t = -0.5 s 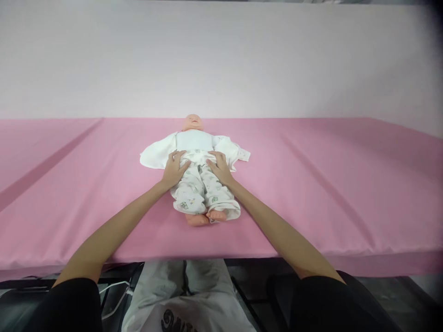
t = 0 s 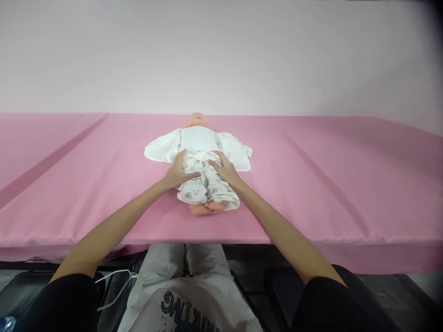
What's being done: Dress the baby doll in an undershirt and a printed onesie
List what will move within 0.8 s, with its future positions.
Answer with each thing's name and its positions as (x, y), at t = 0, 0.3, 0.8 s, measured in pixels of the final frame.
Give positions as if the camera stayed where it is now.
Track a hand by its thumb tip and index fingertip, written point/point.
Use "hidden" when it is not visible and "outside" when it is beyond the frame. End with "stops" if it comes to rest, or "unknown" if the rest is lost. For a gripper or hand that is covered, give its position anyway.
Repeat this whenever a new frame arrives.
printed baby pants: (205, 178) (206, 182) (207, 190)
left hand: (200, 175)/(186, 150) (197, 170)/(184, 156) (195, 193)/(186, 172)
right hand: (210, 162)/(211, 153) (215, 162)/(215, 153) (224, 180)/(221, 176)

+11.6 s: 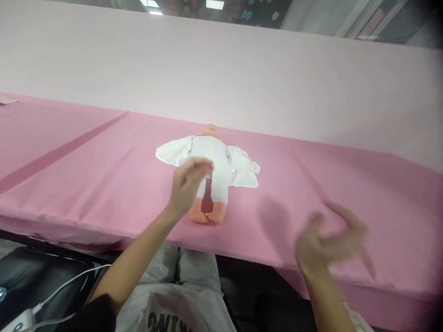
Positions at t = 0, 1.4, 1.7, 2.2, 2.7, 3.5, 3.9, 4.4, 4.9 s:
left hand: (205, 164)/(211, 167) (188, 141)/(189, 142) (187, 144)/(190, 142) (184, 146)/(175, 140) (183, 147)/(174, 137) (175, 151)/(183, 142) unknown
right hand: (308, 207)/(315, 194) (189, 144)/(186, 145) (193, 143)/(191, 143) (188, 150)/(191, 141) (189, 144)/(187, 139) (202, 139)/(194, 130) (199, 140)/(194, 131) (195, 141)/(195, 134) (228, 151)/(225, 147)

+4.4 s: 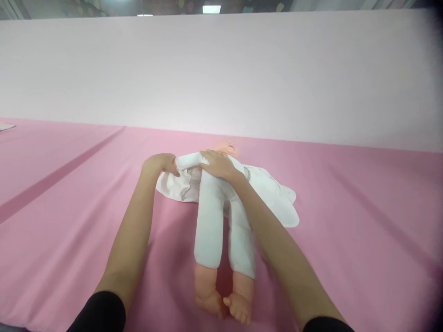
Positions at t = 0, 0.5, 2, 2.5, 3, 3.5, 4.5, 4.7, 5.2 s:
baby doll with white cloth body: (222, 184) hidden (217, 178) (216, 177) (212, 177) (212, 175) (214, 181) stops
white baby shirt: (260, 192) (260, 202) (253, 198) (252, 199) (250, 199) (249, 195) (247, 196) (246, 196) (247, 200)
right hand: (201, 164)/(200, 153) (245, 174)/(240, 168) (269, 177)/(264, 178) (277, 182)/(270, 183) (273, 183)/(266, 183) (273, 184)/(265, 182) (261, 182)/(258, 180) (259, 181)/(258, 177) unknown

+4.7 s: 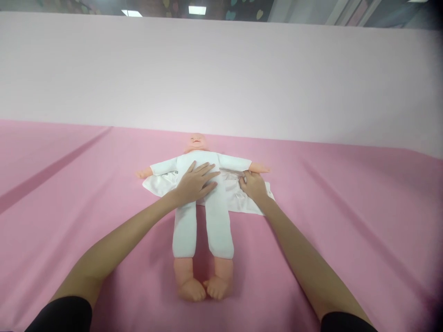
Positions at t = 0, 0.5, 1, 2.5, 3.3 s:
baby doll with white cloth body: (199, 179) (200, 177) (187, 160) hidden (144, 162)
white baby shirt: (230, 192) (230, 195) (230, 195) (230, 195) (219, 190)
left hand: (216, 184)/(220, 175) (191, 167)/(178, 184) (179, 149)/(167, 150) unknown

